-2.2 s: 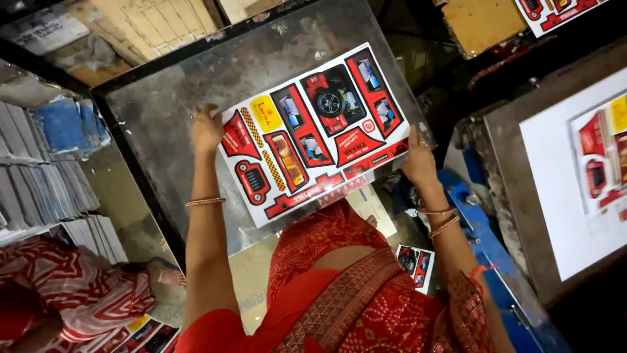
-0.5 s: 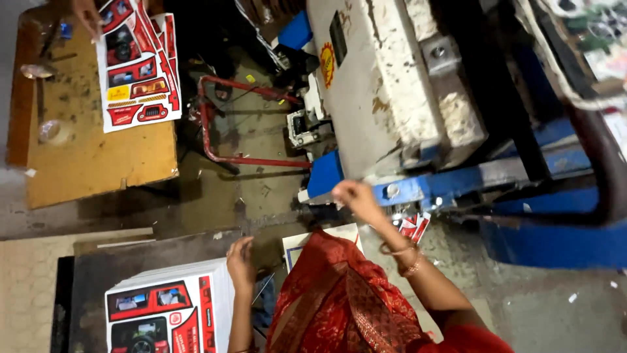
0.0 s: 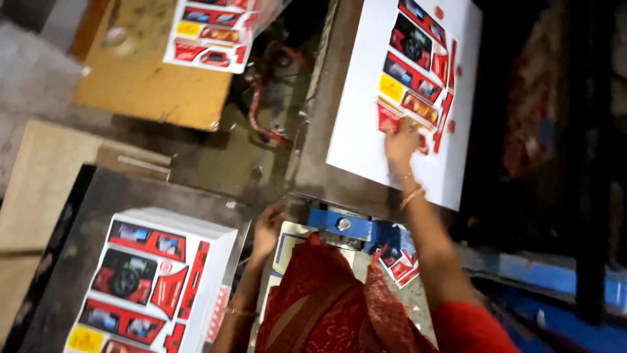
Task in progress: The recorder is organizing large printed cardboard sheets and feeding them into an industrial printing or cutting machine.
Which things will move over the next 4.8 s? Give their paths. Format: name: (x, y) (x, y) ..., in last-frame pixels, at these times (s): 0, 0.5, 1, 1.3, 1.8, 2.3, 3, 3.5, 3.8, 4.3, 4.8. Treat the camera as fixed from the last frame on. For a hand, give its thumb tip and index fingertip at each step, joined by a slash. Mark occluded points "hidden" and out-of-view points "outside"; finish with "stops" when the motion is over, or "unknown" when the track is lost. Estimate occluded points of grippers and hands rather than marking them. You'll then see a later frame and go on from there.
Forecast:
red car-print sheet: (415, 78) (179, 234) (163, 288) (171, 280) (143, 301) (143, 301) hidden hidden hidden hidden hidden
red car-print sheet: (230, 17) (230, 17) (230, 17) (230, 17) (230, 17) (230, 17) (155, 270) (157, 293) (167, 284) (156, 302) (156, 302)
left hand: (281, 215)/(281, 203) (124, 305)/(121, 308) outside (84, 342)/(82, 343) (145, 282)/(137, 279) (264, 225)/(265, 212) (93, 340)/(88, 340) outside (79, 348)/(81, 342) (180, 270)/(168, 261) (284, 215)/(280, 207)
right hand: (388, 128)/(410, 115) (219, 250)/(214, 240) (230, 263)/(194, 225) (228, 243)/(213, 211) (285, 235)/(286, 230) (524, 92)/(522, 88) (216, 253)/(208, 244) (227, 254)/(196, 219) (226, 246)/(210, 217) (309, 237)/(307, 237) (527, 82)/(530, 76)

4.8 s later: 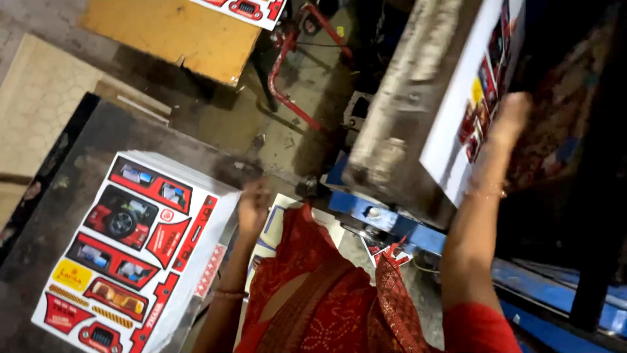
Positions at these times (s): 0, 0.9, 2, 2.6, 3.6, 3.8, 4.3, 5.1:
red car-print sheet: (488, 88) (112, 271) (127, 264) (127, 264) hidden hidden hidden hidden
red car-print sheet: (234, 9) (234, 9) hidden (455, 75) (123, 263) (143, 250) (137, 264) (137, 264)
red car-print sheet: (245, 10) (245, 10) (245, 10) hidden hidden hidden hidden (454, 74)
left hand: (266, 190)/(263, 182) (50, 342)/(44, 337) (169, 216)/(156, 205) (288, 199)/(281, 189) (38, 320)/outside (53, 296)/(58, 293) (119, 256)/(100, 252) (309, 199)/(308, 187)
right hand: (517, 95)/(521, 90) (186, 249)/(173, 232) (317, 195)/(316, 197) (414, 111)/(430, 111) (215, 227)/(188, 190) (227, 214)/(219, 183) (268, 223)/(268, 209) (408, 121)/(423, 114)

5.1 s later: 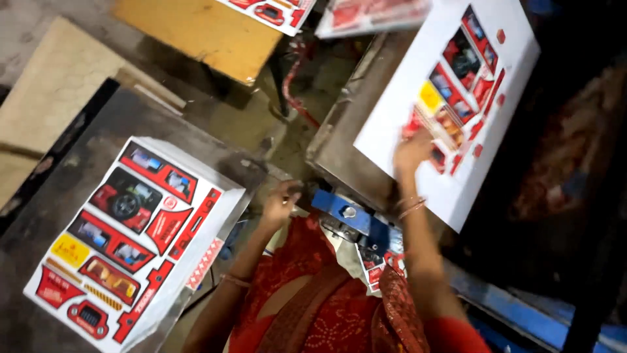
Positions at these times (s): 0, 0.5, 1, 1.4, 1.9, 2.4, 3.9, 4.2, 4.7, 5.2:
red car-print sheet: (458, 93) (161, 177) (100, 234) (119, 228) (106, 236) (106, 236) hidden hidden hidden hidden
red car-print sheet: (372, 15) (372, 15) hidden hidden hidden (459, 87) (147, 232) (136, 241) stops
red car-print sheet: (272, 12) (272, 12) (272, 12) (272, 12) (272, 12) (272, 12) hidden hidden hidden (321, 164)
left hand: (298, 194)/(299, 184) (94, 235)/(86, 235) (27, 274)/outside (40, 257)/(38, 259) (176, 189)/(166, 178) (287, 185)/(285, 173) (48, 260)/(47, 255) (93, 224)/(78, 221) (274, 185)/(271, 175) (260, 187)/(266, 182)
right hand: (407, 133)/(422, 128) (229, 203)/(225, 189) (206, 207)/(193, 168) (216, 205)/(208, 170) (333, 187)/(331, 189) (439, 125)/(454, 119) (216, 207)/(209, 174) (263, 207)/(264, 198) (552, 156)/(562, 149) (273, 217)/(276, 196)

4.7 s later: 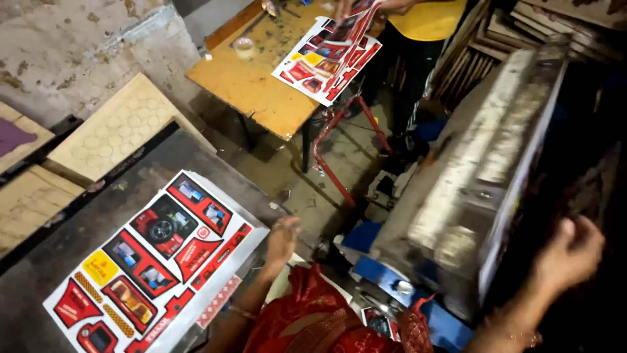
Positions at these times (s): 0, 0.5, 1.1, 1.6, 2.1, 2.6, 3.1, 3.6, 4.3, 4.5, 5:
red car-print sheet: hidden (341, 213) (145, 267) (160, 263) (145, 269) (145, 269) (145, 269) hidden hidden hidden hidden
red car-print sheet: (333, 44) (333, 44) (333, 44) (389, 89) (447, 134) (505, 181) (282, 206) (135, 273) (147, 266) (134, 274) (134, 274)
left hand: (299, 228)/(297, 218) (281, 230)/(287, 226) (51, 307)/(43, 309) (63, 277)/(64, 273) (156, 243)/(152, 234) (314, 227)/(314, 218) (224, 237)/(221, 237) (54, 300)/(36, 311) (67, 269)/(58, 267) (122, 253)/(107, 245) (285, 225)/(283, 215)
right hand: (561, 227)/(570, 222) (296, 258)/(301, 238) (218, 257)/(216, 230) (242, 239)/(244, 209) (322, 249)/(320, 247) (500, 191)/(506, 190) (285, 243)/(284, 226) (212, 260)/(215, 225) (247, 241)/(251, 213) (288, 241)/(292, 235) (551, 208)/(552, 204)

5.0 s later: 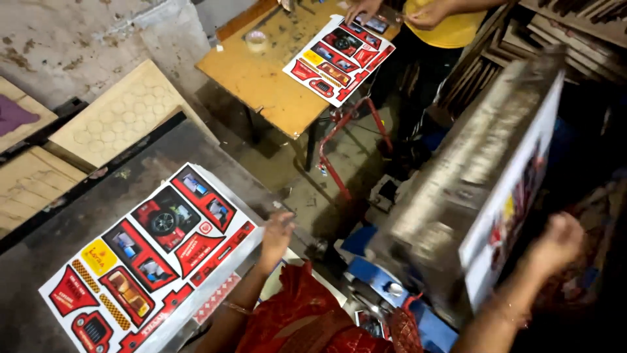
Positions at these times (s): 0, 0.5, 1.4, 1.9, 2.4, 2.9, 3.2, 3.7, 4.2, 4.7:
red car-print sheet: (514, 206) (316, 194) (163, 255) stops
left hand: (293, 223)/(291, 213) (255, 217)/(250, 218) (73, 259)/(76, 258) (66, 261)/(61, 262) (68, 259)/(64, 260) (64, 259)/(60, 261) (66, 259)/(61, 260) (67, 258)/(61, 262) (67, 259)/(59, 261) (170, 228)/(159, 227)
right hand: (558, 223)/(558, 218) (278, 245)/(284, 224) (253, 237)/(258, 206) (224, 209)/(240, 198) (223, 208)/(238, 198) (223, 207)/(238, 197) (222, 208)/(236, 198) (223, 207)/(237, 198) (240, 212)/(250, 203) (541, 280)/(529, 280)

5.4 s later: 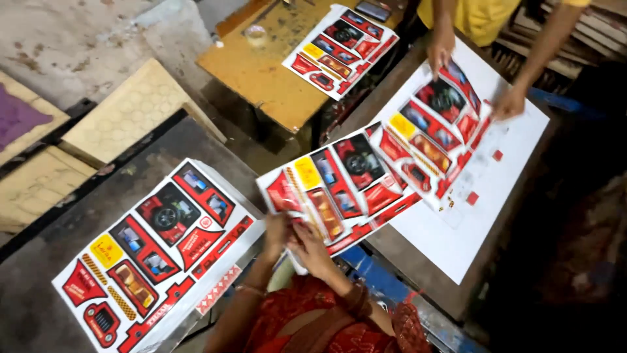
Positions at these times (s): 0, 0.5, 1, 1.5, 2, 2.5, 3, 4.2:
red car-print sheet: (338, 191) (142, 244) (159, 246) (146, 248) (146, 248) (146, 248) hidden hidden
red car-print sheet: (433, 127) (433, 127) (433, 127) (433, 127) (433, 127) (286, 168) (105, 251) (176, 228)
left hand: (286, 208)/(287, 212) (79, 277)/(71, 271) (82, 247)/(86, 248) (92, 233)/(78, 229) (280, 215)/(283, 204) (243, 225)/(240, 216) (60, 278)/(50, 281) (233, 208)/(230, 197)
right hand: (294, 240)/(299, 219) (211, 242)/(211, 218) (246, 231)/(252, 199) (295, 232)/(299, 227) (532, 204)/(535, 204) (276, 237)/(281, 218) (201, 249)/(201, 221) (419, 243)/(415, 243)

